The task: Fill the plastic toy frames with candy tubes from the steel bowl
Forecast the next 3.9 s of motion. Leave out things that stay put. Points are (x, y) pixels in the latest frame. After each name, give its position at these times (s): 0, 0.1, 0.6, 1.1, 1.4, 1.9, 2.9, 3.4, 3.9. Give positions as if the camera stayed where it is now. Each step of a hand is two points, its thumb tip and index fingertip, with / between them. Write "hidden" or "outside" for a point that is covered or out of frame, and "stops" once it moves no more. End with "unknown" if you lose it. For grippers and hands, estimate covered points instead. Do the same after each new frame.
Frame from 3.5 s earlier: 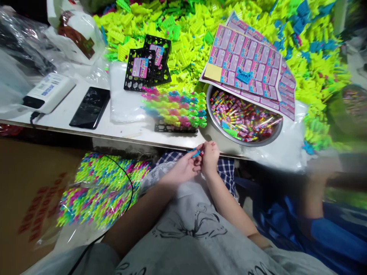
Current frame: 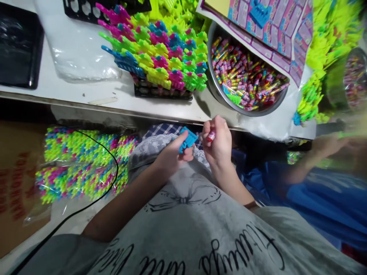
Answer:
blue plastic toy frame: (188, 140) (186, 140) (193, 139) (194, 140) (194, 143) (198, 142) (208, 164) (211, 164) (212, 161)
candy tube with red cap: (211, 137) (209, 139) (214, 138) (211, 141) (205, 141) (219, 144) (233, 165) (236, 160) (238, 156)
left hand: (190, 131)/(193, 147) (187, 130)/(191, 146) (196, 139)/(191, 148) (198, 135)/(192, 151) (196, 137)/(189, 157) (200, 139)/(193, 150) unknown
right hand: (216, 117)/(213, 128) (217, 116)/(213, 127) (217, 120)/(214, 130) (215, 123)/(213, 133) (213, 127)/(210, 134) (216, 137)/(203, 131) (229, 156)/(210, 157) (231, 152)/(212, 159) (229, 151)/(213, 153)

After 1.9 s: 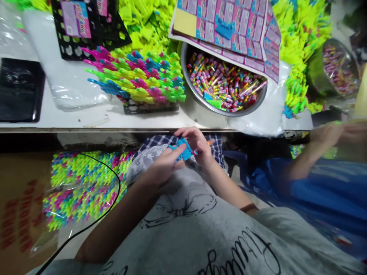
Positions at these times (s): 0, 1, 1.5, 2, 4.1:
blue plastic toy frame: (183, 150) (194, 170) (195, 170) (197, 166) (123, 107)
candy tube with red cap: (202, 148) (217, 168) (217, 162) (217, 158) hidden
right hand: (197, 142)/(186, 138) (212, 159)/(195, 162) (211, 155)/(196, 164) (208, 154)/(195, 158) (228, 185)/(205, 181)

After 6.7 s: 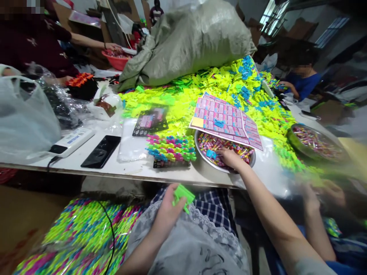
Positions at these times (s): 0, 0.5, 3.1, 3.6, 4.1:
green plastic toy frame: (183, 196) (185, 193) (205, 188) stops
right hand: (222, 155)/(217, 154) (230, 152)/(230, 148) (209, 193)/(209, 189) stops

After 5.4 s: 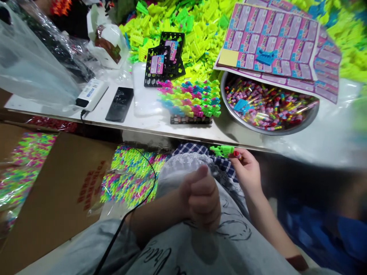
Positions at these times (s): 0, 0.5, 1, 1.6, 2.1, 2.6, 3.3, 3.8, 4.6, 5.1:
green plastic toy frame: (222, 150) (224, 152) (210, 163) (201, 159) (203, 161) (204, 163) (200, 164) (201, 169) (198, 152) (205, 156)
candy tube with red cap: (236, 154) (238, 159) (221, 172) (211, 167) (214, 167) (218, 171) (215, 171) (218, 181) (207, 159) (221, 151)
left hand: (190, 168)/(194, 193) (213, 163)/(205, 185) (212, 150)/(215, 141) (203, 145)/(206, 133) (207, 146)/(211, 138) (213, 155)/(212, 153) (211, 157)/(203, 156) (221, 167)/(210, 166) (198, 141)/(200, 133) (207, 157)/(204, 149)
right hand: (230, 156)/(230, 153) (233, 159)/(233, 155) (220, 172)/(213, 162) (211, 172)/(205, 171) (210, 172)/(207, 165) (214, 176)/(211, 169) (211, 177)/(208, 168) (211, 185)/(210, 174) (205, 165)/(204, 154) (219, 149)/(217, 149)

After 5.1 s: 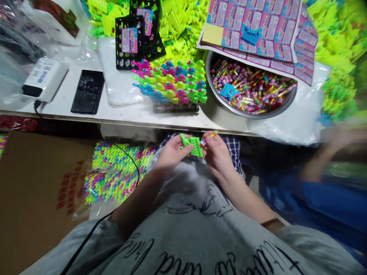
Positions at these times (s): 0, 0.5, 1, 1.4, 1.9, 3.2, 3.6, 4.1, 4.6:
green plastic toy frame: (193, 145) (193, 150) (195, 152) (198, 158) (203, 168) (202, 164) (203, 162) (209, 161) (202, 156)
candy tube with red cap: (208, 139) (212, 147) (220, 160) (225, 162) (233, 172) (230, 168) (229, 163) (222, 159) (220, 150)
left hand: (194, 146)/(191, 139) (198, 150)/(187, 148) (202, 154)/(192, 154) (207, 161)/(201, 160) (214, 172)/(215, 171) (213, 166)/(211, 166) (212, 166)/(204, 165) (214, 163)/(206, 161) (206, 153)/(202, 153)
right hand: (206, 137)/(204, 137) (212, 134)/(215, 147) (218, 152)/(219, 162) (221, 156)/(221, 163) (230, 166)/(228, 172) (223, 161)/(226, 168) (225, 158)/(228, 165) (225, 146)/(227, 157) (219, 142)/(219, 147)

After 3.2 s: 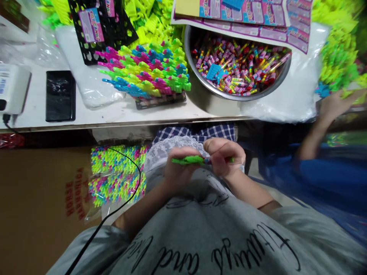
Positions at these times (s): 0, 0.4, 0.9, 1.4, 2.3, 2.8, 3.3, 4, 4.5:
green plastic toy frame: (189, 160) (191, 158) (199, 155) (192, 150) (190, 146) (187, 149) (183, 148) (184, 123) (153, 127)
candy tube with red cap: (218, 160) (218, 155) (212, 150) (210, 141) (207, 144) (207, 146) (204, 143) (188, 136) hidden
black rack filled with colorful toys: (151, 74) (151, 74) (151, 74) (151, 74) (151, 74) (151, 74) (151, 74) (151, 74) (149, 85)
left hand: (200, 161)/(198, 161) (201, 161)/(193, 160) (204, 156)/(196, 155) (195, 146)/(192, 147) (195, 144)/(189, 146) (193, 148)/(185, 148) (176, 135)/(182, 141) (142, 125)/(141, 114) (143, 133)/(149, 122)
right hand: (210, 155)/(215, 161) (212, 151)/(217, 157) (213, 137)/(218, 148) (207, 133)/(209, 138) (204, 145)/(207, 141) (199, 149)/(204, 144) (195, 147)/(198, 144) (187, 142)/(186, 141) (160, 132)/(157, 127)

